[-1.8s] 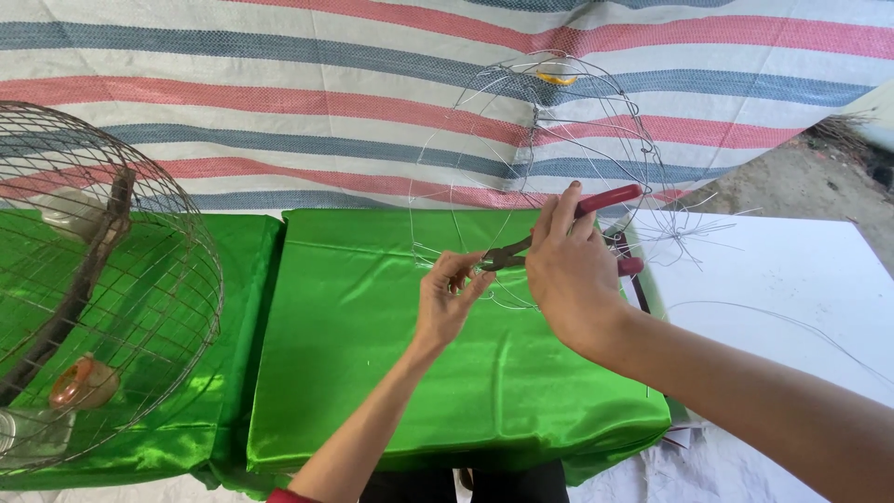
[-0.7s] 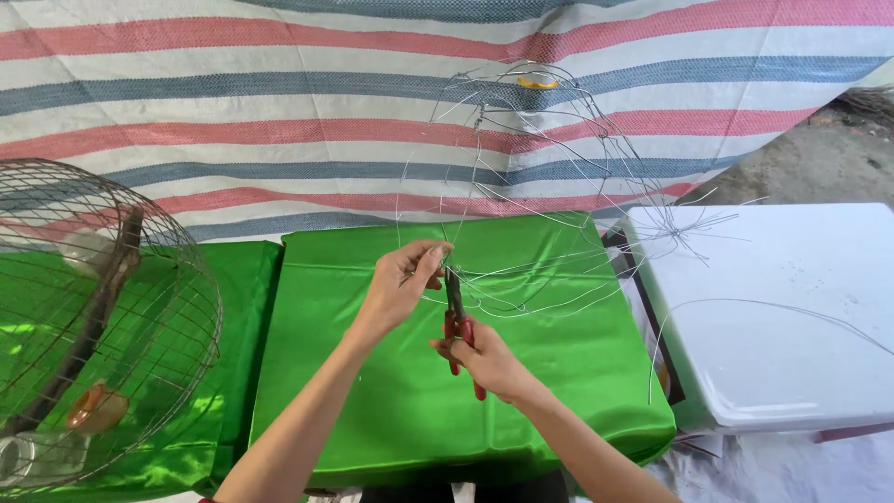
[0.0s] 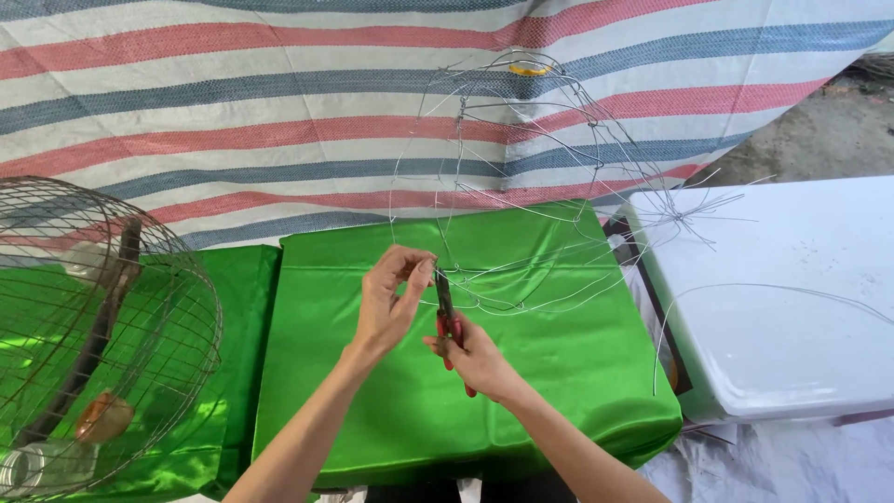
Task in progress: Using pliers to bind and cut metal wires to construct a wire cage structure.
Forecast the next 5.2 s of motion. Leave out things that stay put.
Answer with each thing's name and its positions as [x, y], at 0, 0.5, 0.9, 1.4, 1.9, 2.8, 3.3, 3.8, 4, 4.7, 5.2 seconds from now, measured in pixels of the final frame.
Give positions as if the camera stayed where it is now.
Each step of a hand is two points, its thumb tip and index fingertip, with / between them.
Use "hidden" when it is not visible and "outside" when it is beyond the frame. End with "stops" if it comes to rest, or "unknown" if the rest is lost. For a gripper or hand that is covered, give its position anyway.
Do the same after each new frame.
red-handled cutting pliers: [450, 327] [449, 324] [443, 329] [440, 331] [441, 334] [440, 325] [435, 324] [437, 328] [437, 331] [436, 332] [430, 336]
left hand: [426, 262]/[434, 263] [431, 261]/[436, 262] [432, 263]/[436, 266] [427, 266]/[436, 262] [439, 274]/[439, 261] [447, 279]/[443, 266] [446, 277]/[441, 264] [429, 267]/[439, 262] stops
right hand: [434, 336]/[435, 337] [438, 343]/[438, 310] [429, 339]/[428, 339] [418, 351]/[425, 333] [420, 353]/[426, 334] [421, 329]/[421, 328] [423, 331]/[415, 330] [425, 351]/[415, 322] [425, 356]/[418, 332] [421, 349]/[415, 332] [416, 354]/[410, 336]

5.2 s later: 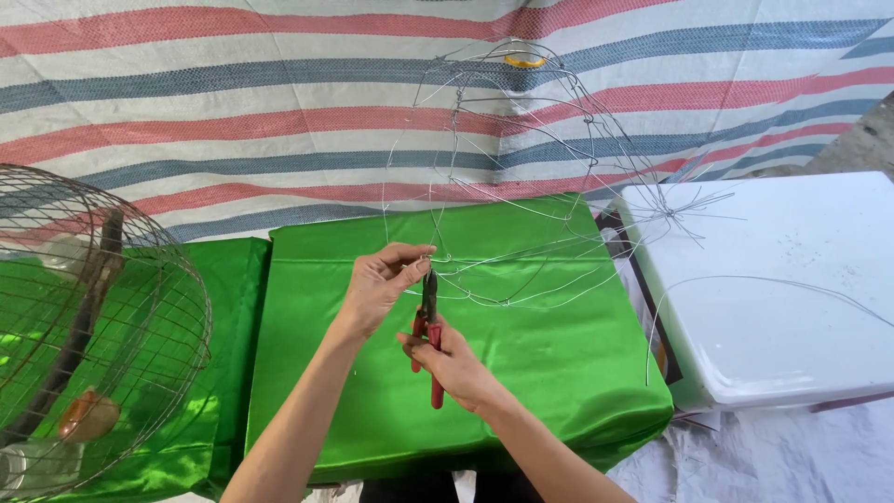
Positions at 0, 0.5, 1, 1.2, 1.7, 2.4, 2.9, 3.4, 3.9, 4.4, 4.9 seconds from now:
right hand: [415, 347]/[408, 330] [411, 339]/[410, 327] [413, 339]/[407, 325] [421, 328]/[415, 321] [414, 344]/[416, 314] [404, 330]/[408, 296] [404, 327]/[407, 294] [406, 326]/[405, 305] [404, 323]/[402, 313] [402, 314]/[398, 312] [403, 311]/[392, 304]

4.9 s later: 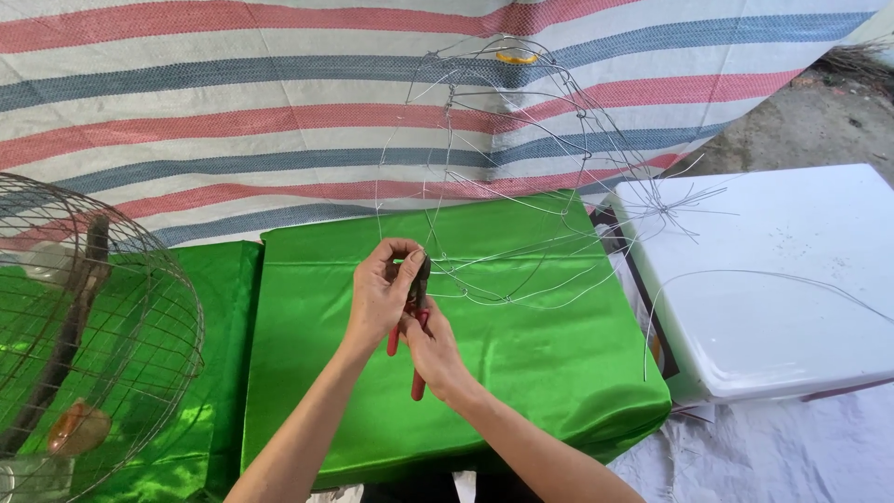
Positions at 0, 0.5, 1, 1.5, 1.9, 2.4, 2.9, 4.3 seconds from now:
red-handled cutting pliers: [415, 319] [415, 320] [416, 322] [417, 322] [427, 327] [510, 305] [504, 221] [504, 221]
unfinished silver wire cage frame: [510, 175] [509, 175] [510, 175] [510, 178] [507, 177] [490, 176] [474, 182] [474, 174]
left hand: [419, 255]/[421, 253] [421, 254]/[420, 254] [419, 256]/[420, 257] [421, 258]/[421, 258] [412, 259]/[413, 256] [431, 276]/[419, 252] [437, 270]/[428, 250] [450, 266]/[447, 252]
right hand: [400, 314]/[389, 307] [399, 316]/[390, 301] [402, 320]/[392, 308] [404, 321]/[398, 313] [411, 335]/[403, 312] [518, 323]/[522, 320] [489, 244]/[475, 211] [498, 239]/[493, 213]

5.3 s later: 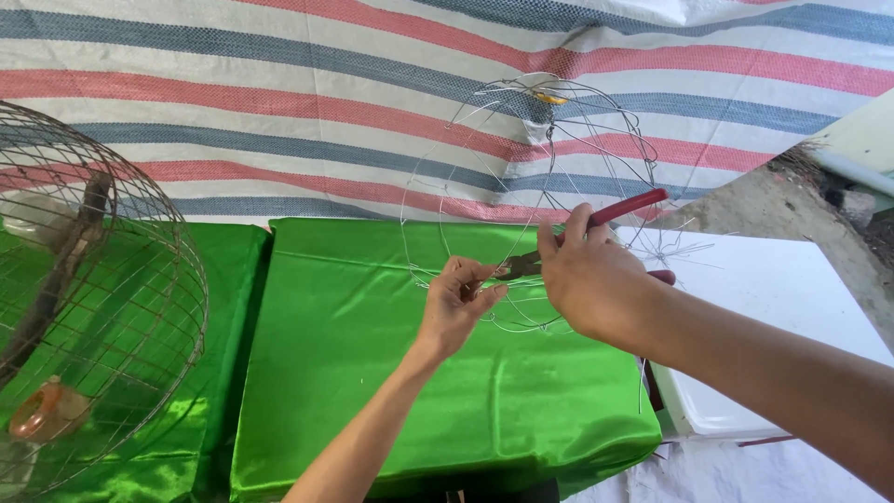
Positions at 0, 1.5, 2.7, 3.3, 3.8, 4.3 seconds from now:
red-handled cutting pliers: [566, 253] [579, 372] stops
unfinished silver wire cage frame: [534, 204] [555, 210] [547, 204] [547, 202] [549, 206] [555, 202]
left hand: [503, 293]/[502, 276] [491, 289]/[491, 274] [496, 294]/[491, 286] [495, 288]/[492, 290] [491, 294]/[482, 274] [494, 240]/[494, 252]
right hand: [569, 267]/[550, 230] [567, 389]/[563, 353] [494, 282]/[476, 272] [491, 280]/[475, 279] [509, 290]/[488, 265] [512, 271]/[490, 264]

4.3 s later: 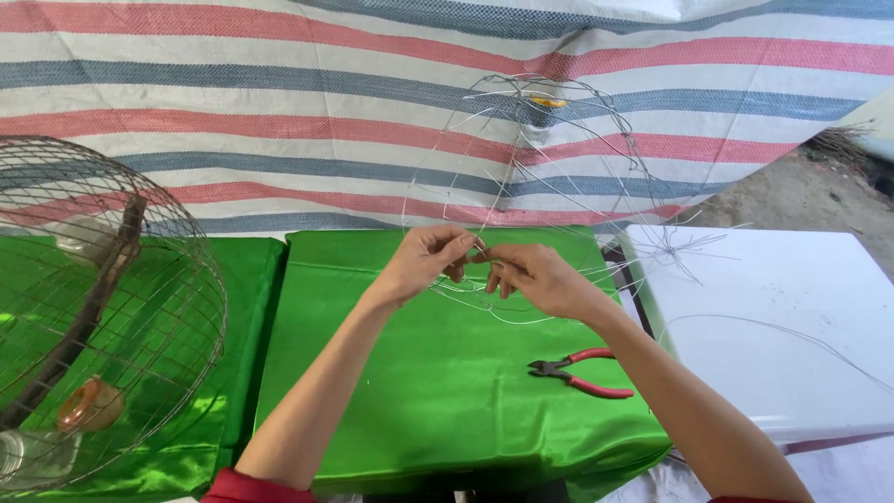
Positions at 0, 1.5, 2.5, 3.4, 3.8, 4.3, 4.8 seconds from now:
red-handled cutting pliers: [574, 372] [578, 367] [473, 321] [477, 323] [470, 330] [468, 332] [463, 327]
unfinished silver wire cage frame: [534, 198] [552, 202] [556, 199] [547, 201] stops
left hand: [475, 237]/[477, 248] [464, 244]/[470, 238] [457, 242]/[465, 234] [452, 253]/[457, 249] [448, 257]/[454, 253] stops
right hand: [496, 266]/[476, 260] [597, 381]/[596, 370] [476, 341]/[471, 334] [478, 351]/[476, 349] [469, 350]/[468, 354] [466, 355]/[464, 353] [462, 346]/[457, 346]

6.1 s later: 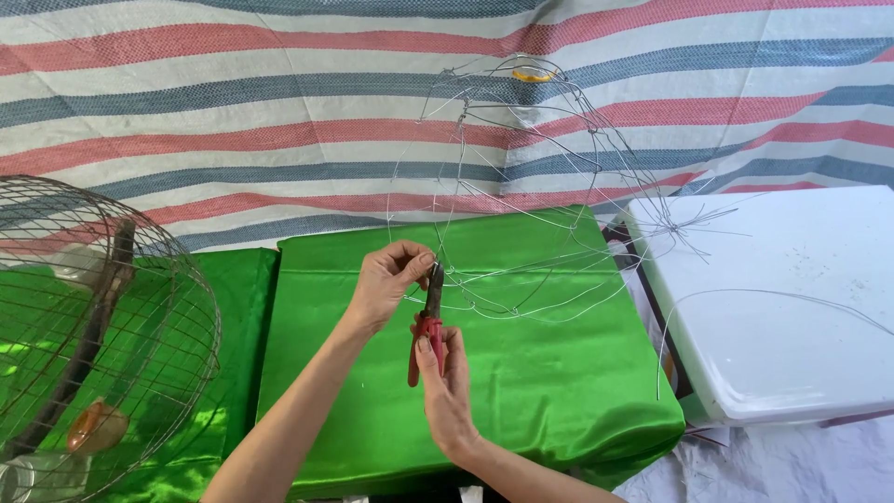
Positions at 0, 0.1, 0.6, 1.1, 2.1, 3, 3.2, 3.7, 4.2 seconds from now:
red-handled cutting pliers: [429, 324] [428, 324] [425, 322] [422, 324] [530, 314] [525, 259] [518, 253] [512, 259] [510, 258]
unfinished silver wire cage frame: [521, 190] [521, 190] [521, 190] [521, 189] [506, 194] [489, 199] [490, 197] stops
left hand: [430, 261]/[432, 261] [430, 261]/[432, 261] [432, 259]/[433, 259] [431, 258]/[432, 258] [436, 278]/[432, 255] [457, 280]/[455, 273] stops
right hand: [421, 342]/[417, 337] [421, 341]/[416, 338] [421, 338]/[413, 332] [422, 337]/[413, 329] [534, 341]/[559, 342] [539, 292]/[527, 270] [531, 290]/[519, 267] [522, 293]/[511, 272] [518, 286]/[513, 269]

